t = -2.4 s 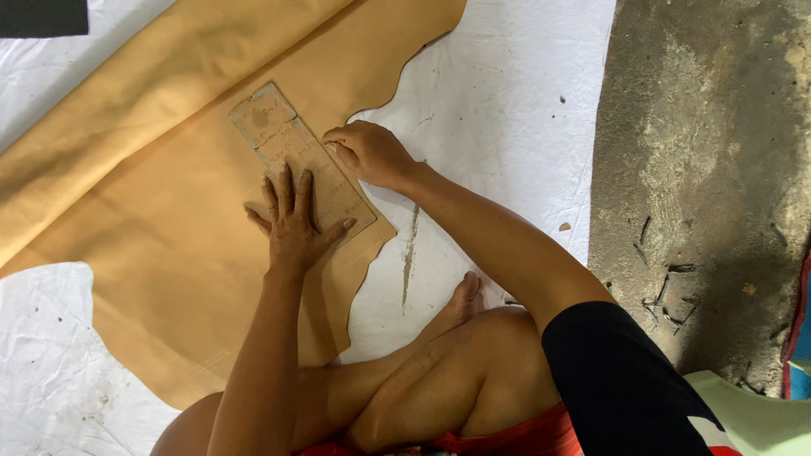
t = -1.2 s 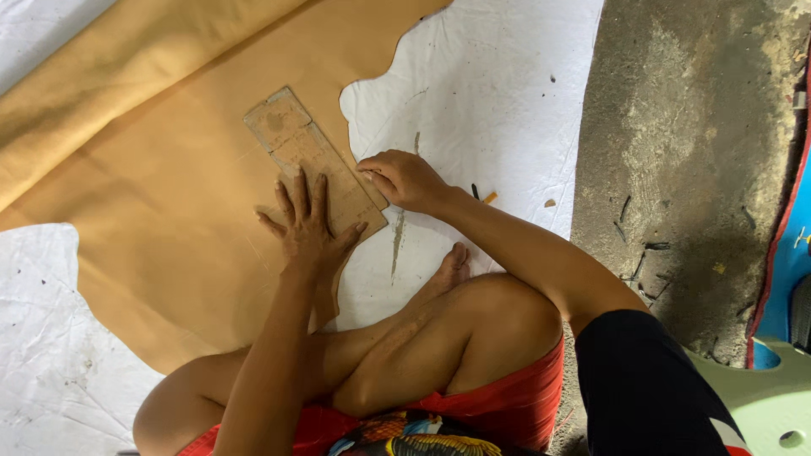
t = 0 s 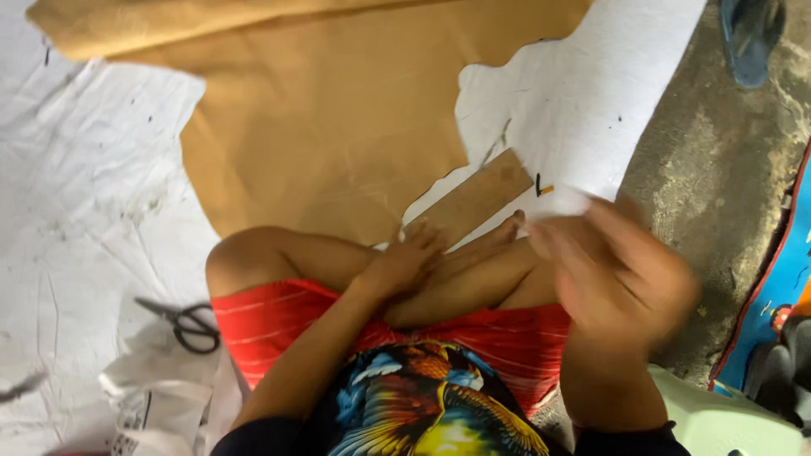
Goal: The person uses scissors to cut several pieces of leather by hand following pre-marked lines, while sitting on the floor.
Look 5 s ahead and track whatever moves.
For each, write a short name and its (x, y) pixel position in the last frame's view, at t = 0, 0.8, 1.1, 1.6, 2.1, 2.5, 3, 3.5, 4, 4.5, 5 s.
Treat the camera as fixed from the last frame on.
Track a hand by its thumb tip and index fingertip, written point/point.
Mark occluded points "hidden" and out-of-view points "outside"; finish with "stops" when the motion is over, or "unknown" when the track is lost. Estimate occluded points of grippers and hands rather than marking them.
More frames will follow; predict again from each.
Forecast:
black metal scissors: (181, 322) (181, 322) (181, 322) (179, 322) (141, 323) (360, 218) (460, 206) (436, 213) (418, 228) (415, 219) (418, 212)
large tan leather hide: (317, 82) (317, 82) (317, 82) (317, 82) (317, 82) (317, 82) (317, 82) (319, 103) stops
left hand: (434, 265)/(446, 239) (224, 316)/(220, 313) (204, 320)/(202, 315) (182, 303)/(155, 316) (107, 294)/(121, 285) (346, 190)/(354, 188) (392, 224)/(383, 219) (390, 225)/(386, 221) (393, 228)/(389, 223) (397, 213)/(395, 213) (390, 223)/(392, 223)
right hand: (531, 220)/(564, 188) (450, 212)/(457, 196) (491, 221)/(499, 206) (433, 215)/(441, 192) (371, 253)/(363, 251) (363, 252)/(357, 234) (454, 226)/(479, 222) (438, 193)/(438, 249) (397, 201)/(408, 249) (394, 204)/(410, 248) (408, 198)/(422, 246)

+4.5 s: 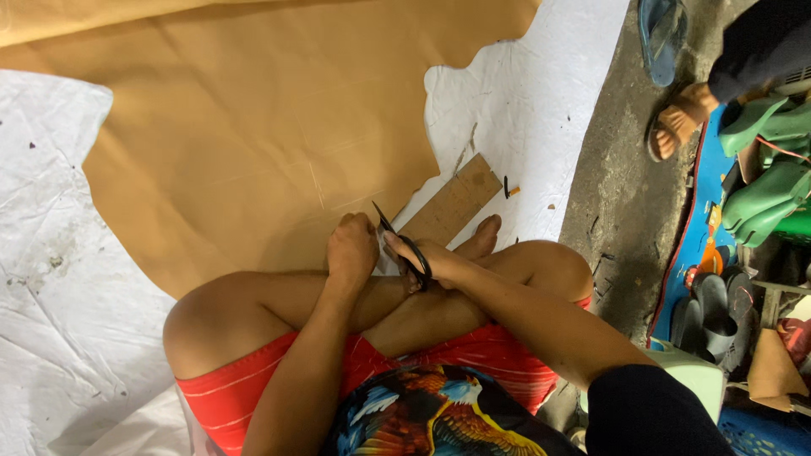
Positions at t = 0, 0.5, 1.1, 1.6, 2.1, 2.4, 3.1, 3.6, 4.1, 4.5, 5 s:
black metal scissors: (403, 246) (407, 239) (403, 189) (401, 188) (402, 189) (401, 189) (396, 196) (384, 200) (374, 199) (369, 199) (355, 204)
large tan leather hide: (260, 108) (257, 89) (247, 79) (246, 80) (244, 88) (241, 95) (234, 95) (230, 100) (220, 103) (211, 104) (206, 106)
left hand: (368, 232)/(366, 233) (362, 244)/(364, 244) (373, 248)/(375, 249) (374, 247)/(374, 247) (375, 251)/(374, 250) (376, 248)/(373, 248) (378, 250)/(378, 250) (378, 246)/(377, 248) (378, 248)/(382, 249) (379, 250)/(380, 250) (382, 254)/(387, 262)
right hand: (381, 234)/(398, 275) (398, 227)/(415, 274) (401, 211)/(424, 198) (406, 211)/(424, 191) (410, 208)/(426, 190) (413, 210)/(426, 192) (410, 212)/(420, 198) (399, 215)/(408, 201) (382, 218)/(401, 200) (375, 218)/(397, 201) (364, 220)/(384, 203)

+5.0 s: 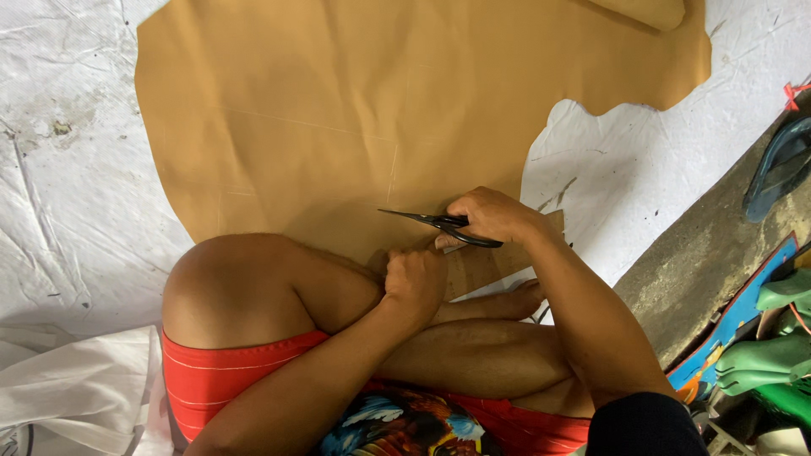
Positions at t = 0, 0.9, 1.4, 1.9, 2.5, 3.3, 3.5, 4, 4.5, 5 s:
black metal scissors: (442, 224) (419, 222) (412, 220) (402, 218) (386, 217) (367, 216) (368, 215) (353, 215) (341, 216) (326, 215)
large tan leather hide: (393, 82) (395, 75) (401, 73) (403, 70) (409, 68) (415, 60) (415, 61) (416, 55) (417, 52) (422, 47)
left hand: (425, 269)/(427, 281) (431, 269)/(432, 276) (436, 271)/(437, 279) (432, 278)/(429, 289) (435, 282)/(435, 294) (438, 270)/(441, 284) (443, 273)/(446, 285) (445, 280)/(445, 290) (450, 278)/(447, 289) (462, 270)/(454, 280)
right hand: (438, 241)/(468, 233) (409, 243)/(445, 234) (402, 242)/(433, 231) (392, 242)/(425, 230) (375, 238)/(412, 225) (361, 243)/(395, 224) (364, 240)/(394, 226) (349, 238)/(381, 228) (339, 237)/(366, 227) (323, 232)/(351, 226)

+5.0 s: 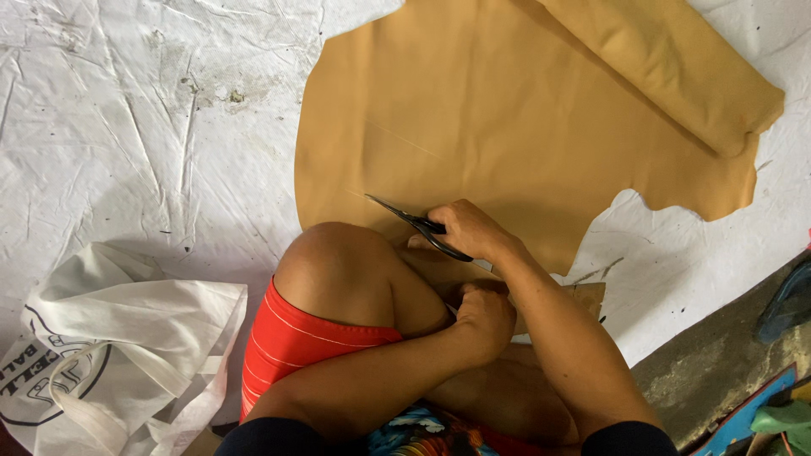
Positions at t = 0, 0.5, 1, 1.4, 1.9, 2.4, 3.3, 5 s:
black metal scissors: (422, 225) (411, 220) (398, 214) (398, 210) (401, 215) (398, 213) (381, 207) (515, 307)
large tan leather hide: (518, 110) (521, 106) (522, 106) (524, 102) (550, 91) stops
left hand: (506, 310)/(497, 317) (497, 322)/(494, 326) (501, 328)/(492, 322) (493, 345)/(492, 333) (329, 200)/(338, 149) (312, 240)/(326, 207) (314, 235)/(329, 215) (408, 203)/(406, 171)
right hand: (414, 239)/(441, 240) (400, 233)/(432, 232) (385, 230)/(422, 225) (387, 228)/(429, 222) (403, 224)/(425, 228) (394, 222)/(419, 224) (379, 223)/(403, 222) (517, 322)/(517, 325)

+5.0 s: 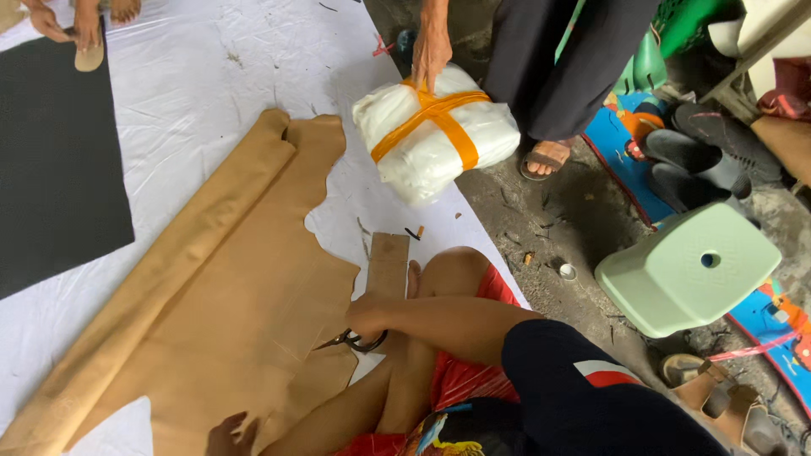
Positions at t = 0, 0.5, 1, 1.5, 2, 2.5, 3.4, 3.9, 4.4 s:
black metal scissors: (351, 338) (325, 327) (292, 300) (295, 286) (314, 269) (308, 332) (309, 316) stops
small tan leather piece: hidden hidden (273, 357) (263, 356) (264, 317) (195, 289) (235, 273) stops
right hand: (366, 336)/(372, 333) (346, 318)/(351, 322) (300, 313)/(283, 331) (283, 330)/(294, 317) (292, 298)/(304, 298) (290, 350)/(302, 331) (291, 340)/(303, 323) stops

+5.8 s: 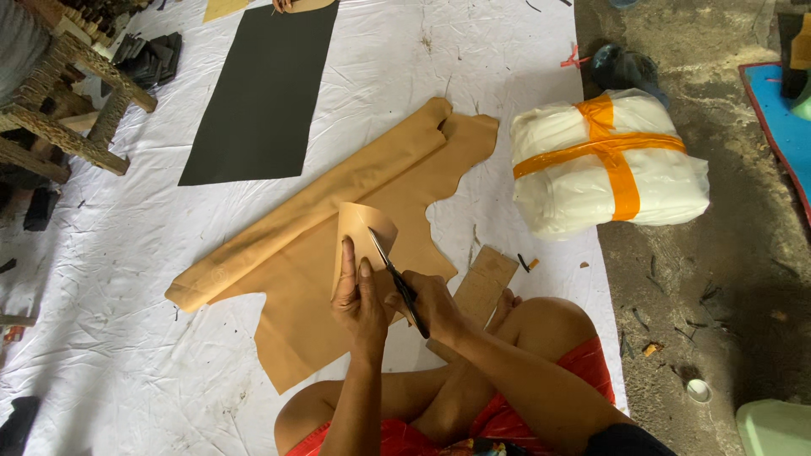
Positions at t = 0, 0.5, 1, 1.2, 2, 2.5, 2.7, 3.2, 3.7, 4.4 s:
black metal scissors: (399, 282) (405, 277) (411, 274) (399, 297) (390, 306) stops
small tan leather piece: (364, 241) (372, 246) (358, 254) (325, 264) (306, 261) (306, 259) (304, 257) (304, 255) (318, 263) (315, 263)
left hand: (370, 269)/(347, 244) (378, 273)/(357, 246) (369, 279)/(333, 254) (327, 267)/(313, 263) (327, 281)/(288, 248) (328, 281)/(288, 248) (326, 280)/(286, 247) (324, 279)/(285, 247) (336, 284)/(302, 251) (330, 280)/(300, 254)
right hand: (385, 293)/(400, 301) (388, 285)/(403, 296) (392, 285)/(407, 297) (379, 308)/(388, 305) (372, 315)/(388, 316) (375, 310)/(391, 316) stops

